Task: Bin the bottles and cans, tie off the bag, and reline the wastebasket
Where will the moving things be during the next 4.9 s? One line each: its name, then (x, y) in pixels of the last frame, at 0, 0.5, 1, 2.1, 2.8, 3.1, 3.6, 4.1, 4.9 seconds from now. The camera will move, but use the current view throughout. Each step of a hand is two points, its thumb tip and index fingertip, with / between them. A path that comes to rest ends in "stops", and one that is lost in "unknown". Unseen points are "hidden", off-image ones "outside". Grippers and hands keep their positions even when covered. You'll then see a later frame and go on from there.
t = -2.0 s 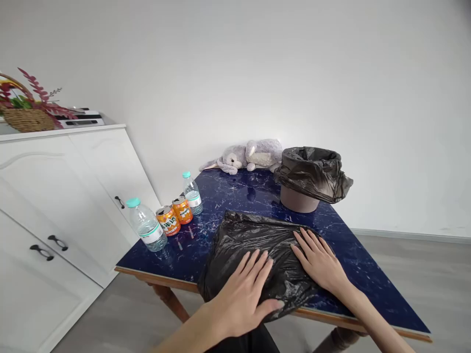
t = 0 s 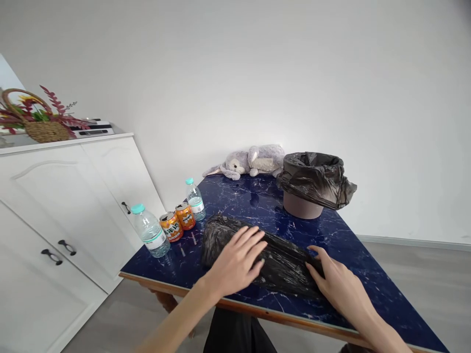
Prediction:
spare black trash bag: (271, 261) (272, 261) (270, 261) (268, 260) (271, 258) (272, 258) (262, 266) (258, 272) (248, 289)
left hand: (263, 260)/(270, 241) (258, 257)/(261, 235) (251, 244)/(254, 229) (228, 244)/(229, 229) (206, 274)/(213, 258) (190, 274)/(198, 262) (201, 272)/(202, 245) (192, 288)/(209, 294) (189, 297)/(205, 280)
right hand: (311, 260)/(308, 249) (297, 279)/(289, 259) (306, 282)/(294, 261) (303, 281)/(293, 260) (241, 283)/(234, 268) (224, 266)/(221, 274) (227, 303)/(222, 311) (220, 318)/(209, 284) (216, 347)/(203, 312)

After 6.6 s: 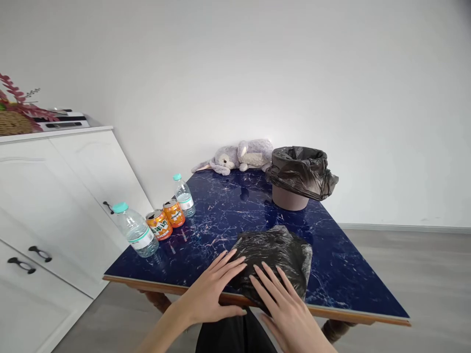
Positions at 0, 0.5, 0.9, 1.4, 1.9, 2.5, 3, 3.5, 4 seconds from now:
spare black trash bag: (271, 259) (270, 265) (274, 258) (272, 259) (291, 237) (309, 229) stops
left hand: (244, 315)/(249, 263) (250, 255)/(250, 259) (248, 245)/(245, 234) (236, 236)/(233, 229) (230, 232)/(229, 233) (228, 253)/(227, 237) (218, 251)/(218, 237) stops
right hand: (263, 309)/(247, 279) (287, 262)/(285, 240) (256, 265)/(260, 244) (250, 275)/(249, 252) (278, 249)/(272, 235) (294, 268)/(282, 245) (294, 264)/(286, 252) stops

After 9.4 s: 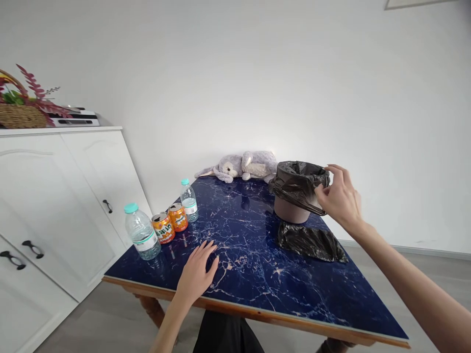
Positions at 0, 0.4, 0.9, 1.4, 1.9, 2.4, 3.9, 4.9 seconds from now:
mauve plastic wastebasket: (293, 208) (292, 208) (268, 207) (242, 236) (241, 264) (248, 261) stops
black bin liner bag: (300, 186) (296, 186) (273, 184) (249, 207) (254, 229) (259, 228) stops
clear water bottle with teal cap: (144, 233) (144, 233) (144, 233) (144, 233) (144, 233) (144, 233) hidden (231, 213)
left hand: (217, 259)/(218, 247) (217, 259)/(217, 248) (217, 260)/(218, 248) (217, 260)/(219, 250) (217, 259)/(219, 250) (155, 243)/(144, 234) unknown
right hand: (319, 186)/(323, 169) (303, 187)/(303, 176) (284, 185)/(282, 177) (262, 204)/(258, 200) (274, 231)/(269, 221) (302, 263)/(303, 264) (299, 271)/(298, 277) (298, 267)/(293, 268)

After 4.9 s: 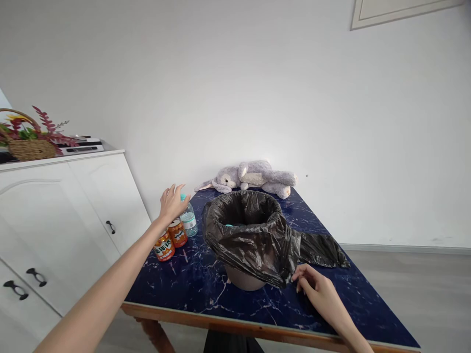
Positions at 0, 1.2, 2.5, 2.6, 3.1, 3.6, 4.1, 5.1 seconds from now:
clear water bottle with teal cap: (188, 216) (260, 219) stops
orange soda can: (177, 233) (177, 233) (239, 215) (242, 216) (242, 216) (242, 216) hidden hidden
orange soda can: (163, 246) (163, 246) (163, 246) (163, 246) (163, 246) (217, 184) (249, 210) (240, 212)
left hand: (189, 195)/(186, 188) (218, 187)/(225, 188) (235, 208)/(242, 192) (214, 195)/(221, 187) (172, 236)/(163, 228) (220, 192)/(205, 158) (245, 200)/(250, 191) (193, 257)/(192, 246)

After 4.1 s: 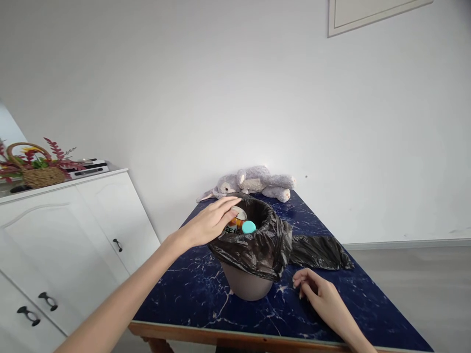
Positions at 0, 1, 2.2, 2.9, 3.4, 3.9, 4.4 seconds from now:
black bin liner bag: (252, 246) (252, 246) (252, 246) (243, 245) (240, 212) (239, 204) (235, 196)
orange soda can: (235, 221) (225, 224) stops
left hand: (236, 210)/(242, 200) (198, 269)/(196, 258) (197, 269)/(196, 258) (196, 209)/(211, 215) (205, 202)/(203, 192) (196, 192)/(194, 183) (197, 190)/(192, 183)
right hand: (300, 282)/(295, 283) (299, 283)/(295, 283) (300, 283)/(295, 283) (283, 218)/(275, 223) (267, 187)/(266, 175) (272, 171)/(272, 160) (255, 155)/(263, 155)

